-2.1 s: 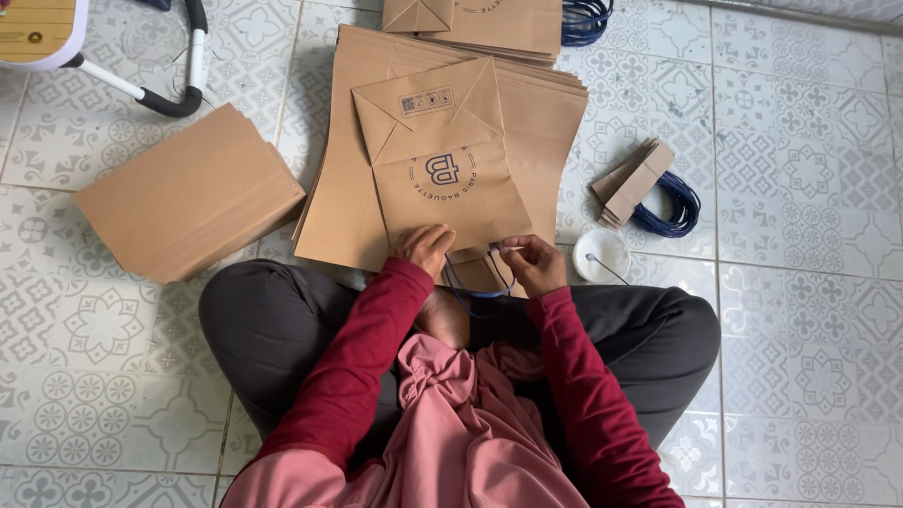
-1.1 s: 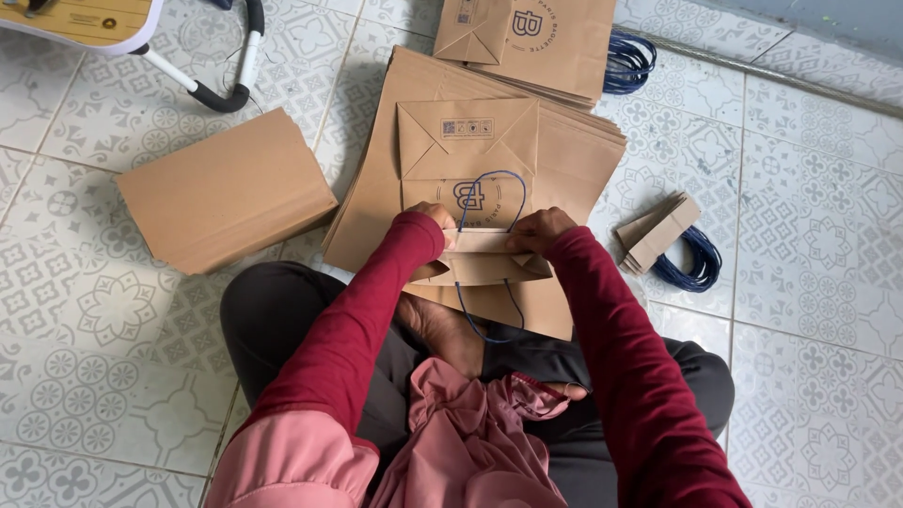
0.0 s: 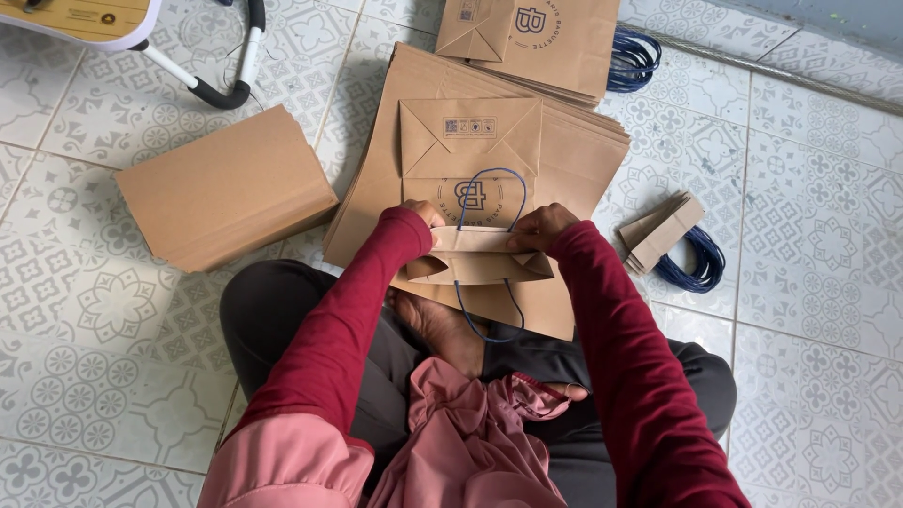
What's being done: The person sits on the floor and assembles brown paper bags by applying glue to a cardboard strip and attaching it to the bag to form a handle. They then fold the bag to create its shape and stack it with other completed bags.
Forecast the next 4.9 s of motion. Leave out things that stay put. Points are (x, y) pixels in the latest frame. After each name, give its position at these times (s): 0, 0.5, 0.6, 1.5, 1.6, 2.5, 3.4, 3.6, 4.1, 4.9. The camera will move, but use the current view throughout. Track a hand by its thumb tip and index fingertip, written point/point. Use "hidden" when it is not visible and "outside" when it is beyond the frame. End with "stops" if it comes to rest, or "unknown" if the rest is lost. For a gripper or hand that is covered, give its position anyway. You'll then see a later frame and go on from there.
brown paper bag with blue handles: (471, 189) (472, 190) (471, 190) (470, 191) (471, 192) (470, 172) (462, 178) (455, 187) (444, 204) (446, 202)
left hand: (433, 240)/(442, 240) (459, 247)/(463, 235) (455, 238)/(455, 242) (468, 237)/(468, 247) (459, 243)/(457, 242) (458, 278)/(454, 242) (452, 281)/(443, 254) (491, 239)/(487, 213) (480, 246)/(491, 215) (482, 256)/(487, 229)
right hand: (511, 244)/(518, 243) (509, 246)/(517, 245) (507, 247)/(513, 243) (491, 241)/(491, 241) (494, 241)/(495, 241) (502, 269)/(496, 235) (442, 247)/(433, 215) (445, 265)/(436, 224) (450, 277)/(444, 243) (456, 267)/(453, 234)

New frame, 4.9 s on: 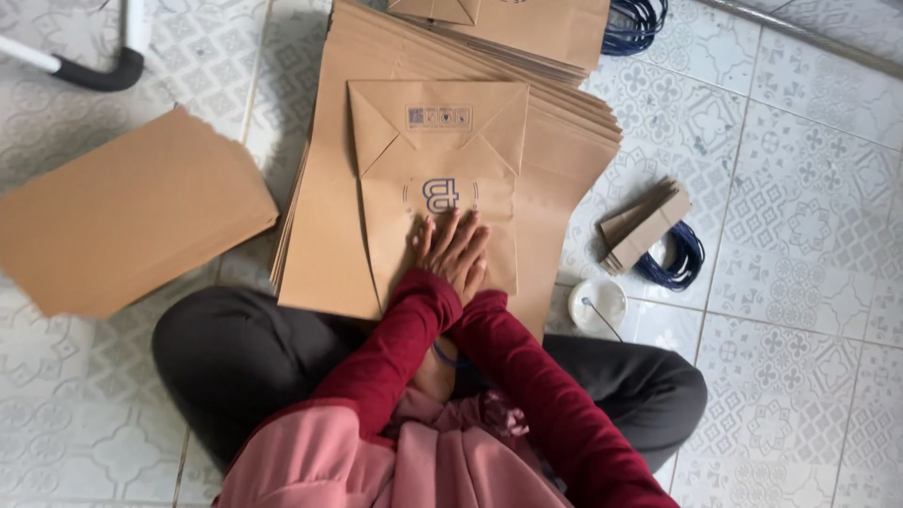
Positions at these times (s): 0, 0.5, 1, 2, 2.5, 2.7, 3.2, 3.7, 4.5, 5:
brown paper bag with blue handles: (439, 192) (460, 182) (455, 185) (494, 189) (483, 285) (475, 273) (475, 240) (486, 280) (530, 8) (520, 9)
left hand: (483, 262)/(489, 229) (479, 237)/(462, 199) (476, 236)/(456, 199) (440, 203)/(425, 164) (365, 219)/(363, 200) (338, 231)/(344, 203) (355, 242)/(345, 211) (364, 317)/(356, 272) (421, 38)/(390, 9) (417, 54)/(390, 24)
right hand: (451, 263)/(447, 227) (460, 268)/(458, 229) (454, 266)/(452, 227) (584, 258)/(596, 234) (663, 310)/(622, 292) (593, 342)/(558, 318) (567, 303)/(550, 285) (573, 346)/(569, 329) (588, 119)/(619, 105) (584, 125)/(613, 102)

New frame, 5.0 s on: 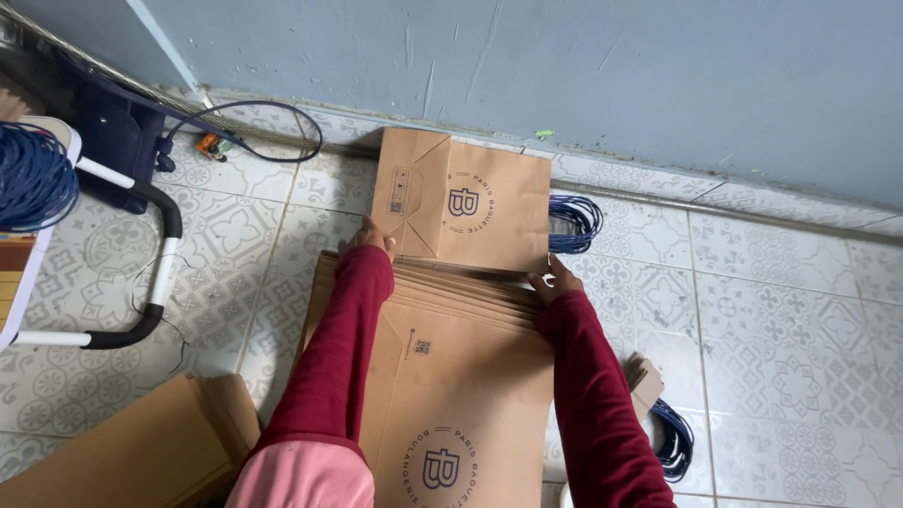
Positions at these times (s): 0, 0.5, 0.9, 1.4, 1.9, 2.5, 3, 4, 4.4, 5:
brown paper bag with blue handles: (463, 202) (422, 319) stops
brown paper bag without handles: (432, 412) (432, 412) (420, 407) (378, 453) outside outside outside outside outside outside
left hand: (388, 238)/(368, 219) (354, 361)/(334, 327) (358, 393)/(341, 363) (281, 418)/(245, 394) (335, 384)/(294, 339) (337, 405)/(324, 376) (350, 413)/(335, 411) (256, 401)/(258, 401) (240, 413)/(185, 373) outside
right hand: (529, 276)/(552, 256) (472, 410)/(483, 379) (441, 471)/(443, 424) (508, 382)/(499, 365) (706, 431)/(688, 413) (738, 406)/(714, 390) (728, 392)/(698, 383) (652, 354)/(668, 351) (666, 365)/(665, 371) (632, 469)/(711, 439)

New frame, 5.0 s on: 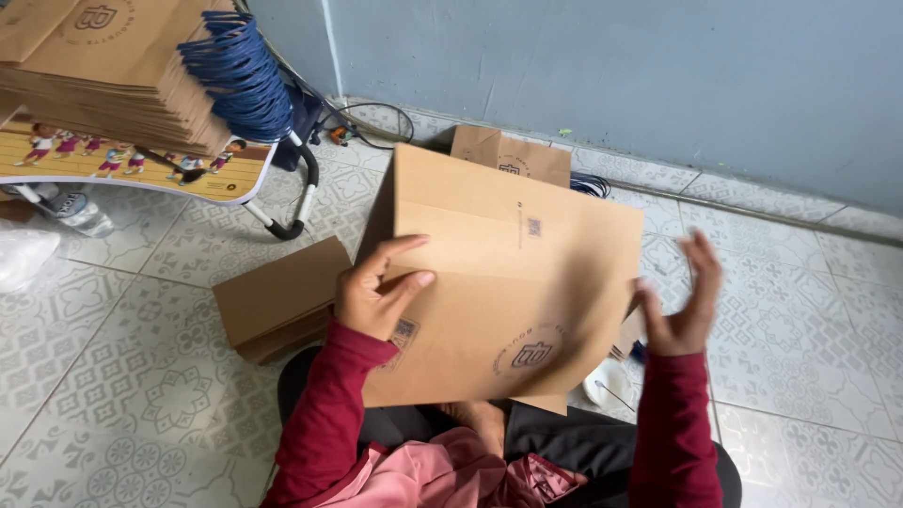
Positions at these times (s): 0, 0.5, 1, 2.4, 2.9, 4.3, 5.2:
brown paper bag without handles: (501, 289) (436, 331) (462, 368) (442, 317) (475, 325) (475, 337) (470, 338)
left hand: (431, 274)/(422, 238) (467, 294)/(476, 266) (453, 290)/(460, 270) (484, 273)/(492, 285) (377, 212)/(381, 223) (493, 382)/(492, 348) (469, 371)/(485, 347)
right hand: (636, 278)/(683, 239) (458, 345)/(464, 261) (482, 320)/(475, 300) (586, 318)/(580, 316) (642, 332)/(627, 313) (540, 450)/(520, 432) (481, 421)/(462, 404)

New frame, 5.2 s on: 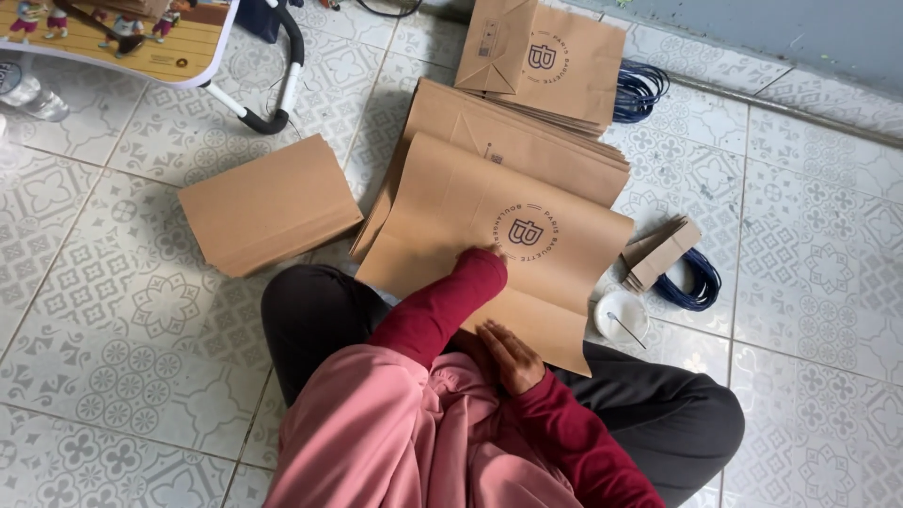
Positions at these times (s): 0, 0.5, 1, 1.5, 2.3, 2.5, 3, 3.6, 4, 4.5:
brown paper bag without handles: (491, 254) (481, 271) (479, 272) (479, 276) (488, 275) (496, 280) (485, 271) (483, 264) (495, 270) (559, 198)
left hand: (486, 286)/(505, 262) (488, 272)/(500, 244) (488, 282)/(491, 254) (492, 288)/(489, 270) (503, 285)/(490, 249) (499, 281)/(487, 247) (496, 279)/(486, 249) (498, 273)/(501, 247) (484, 233)/(481, 188) (468, 131)/(445, 144)
right hand: (496, 348)/(477, 329) (484, 254)/(481, 221) (460, 222)/(463, 189) (488, 216)/(492, 186) (444, 193)/(458, 166) (411, 192)/(417, 167) (444, 195)/(443, 166) (565, 203)/(570, 195) (593, 198)/(591, 198) (846, 257)/outside

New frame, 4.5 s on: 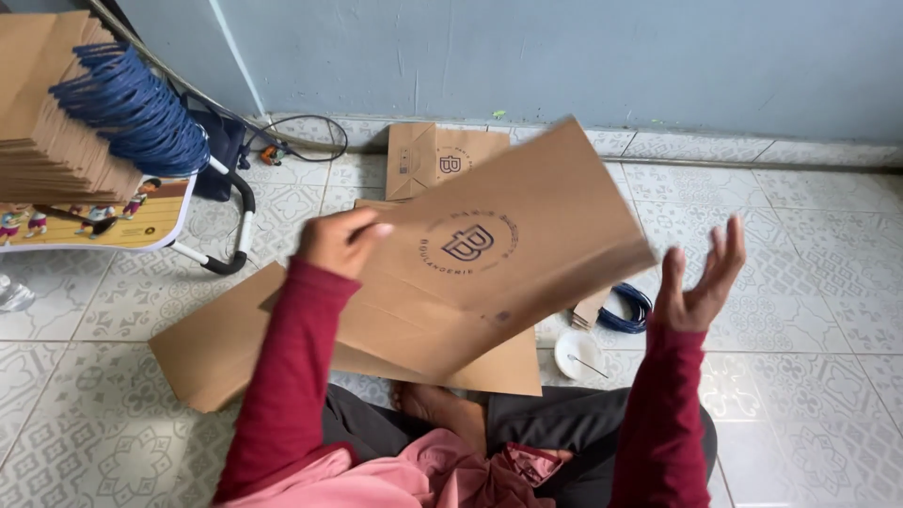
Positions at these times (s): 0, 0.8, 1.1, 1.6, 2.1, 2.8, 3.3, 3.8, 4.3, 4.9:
brown paper bag without handles: (473, 261) (430, 313) (418, 307) (428, 327) (441, 323) (445, 314) (439, 284) (457, 306) (459, 309) (469, 314)
left hand: (389, 228)/(373, 241) (352, 310)/(348, 328) (352, 309)/(356, 314) (354, 382)/(385, 350) (388, 340)/(374, 339) (384, 336)/(372, 335) (409, 334)/(398, 336) (440, 349)/(432, 348) (366, 341)/(349, 335) (370, 343)/(363, 340)
right hand: (678, 249)/(734, 224) (554, 283)/(565, 277) (542, 303)/(528, 303) (504, 348)/(513, 320) (528, 316)/(531, 310) (532, 290)/(553, 248) (498, 245)/(479, 192) (448, 370)/(429, 351) (459, 367)/(433, 359) (450, 362)/(429, 356)

